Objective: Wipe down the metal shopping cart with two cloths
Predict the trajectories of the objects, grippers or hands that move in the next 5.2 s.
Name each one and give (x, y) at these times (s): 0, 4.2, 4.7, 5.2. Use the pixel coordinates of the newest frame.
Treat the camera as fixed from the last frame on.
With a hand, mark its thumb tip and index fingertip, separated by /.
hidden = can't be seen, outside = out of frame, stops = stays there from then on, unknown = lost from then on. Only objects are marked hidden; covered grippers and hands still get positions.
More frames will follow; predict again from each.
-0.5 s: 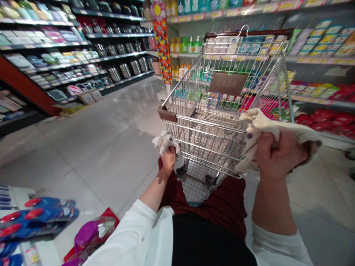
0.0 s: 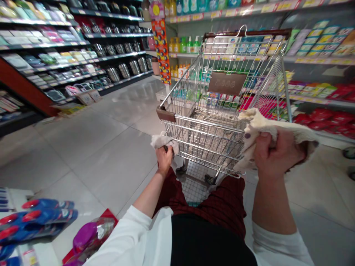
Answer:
cream polka-dot cloth: (266, 135) (255, 145) (254, 135) (249, 141)
right hand: (263, 134)/(264, 130) (248, 109)/(244, 94) (246, 113)/(236, 99) (246, 111)/(236, 96)

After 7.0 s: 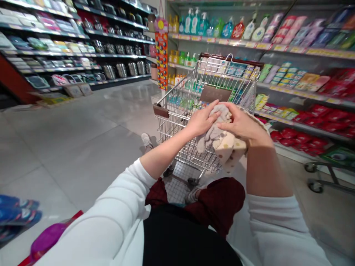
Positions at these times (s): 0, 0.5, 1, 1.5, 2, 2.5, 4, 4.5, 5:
light grey fluffy cloth: (214, 126) (167, 140) (172, 147) (167, 150) (164, 137) (176, 141) (197, 152) (194, 162) hidden
left hand: (221, 111)/(218, 102) (170, 138)/(164, 137) (174, 154)/(175, 148) (172, 158)/(170, 149) (168, 141)/(163, 135) (176, 150)/(178, 145) (194, 161)/(198, 156) (191, 168)/(195, 164) unknown
right hand: (215, 125)/(214, 105) (217, 126)/(213, 119) (220, 127)/(215, 122) stops

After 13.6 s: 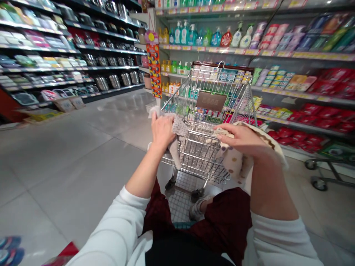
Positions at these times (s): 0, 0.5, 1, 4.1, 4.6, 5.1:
light grey fluffy cloth: (175, 132) (172, 130) (181, 138) (185, 142) stops
cream polka-dot cloth: (240, 155) (196, 150) hidden hidden (239, 166) (230, 175)
right hand: (218, 136)/(213, 131) (178, 127)/(176, 114) unknown

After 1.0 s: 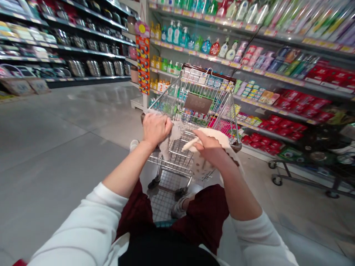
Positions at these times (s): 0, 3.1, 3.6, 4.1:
cream polka-dot cloth: hidden hidden (220, 165) (212, 173)

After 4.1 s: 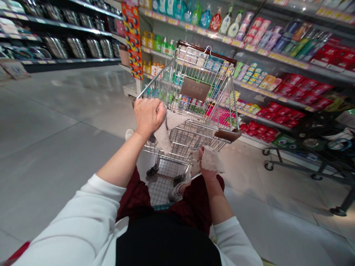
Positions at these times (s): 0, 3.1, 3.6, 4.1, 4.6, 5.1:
cream polka-dot cloth: (207, 161) hidden hidden (204, 168) (206, 162) (197, 169)

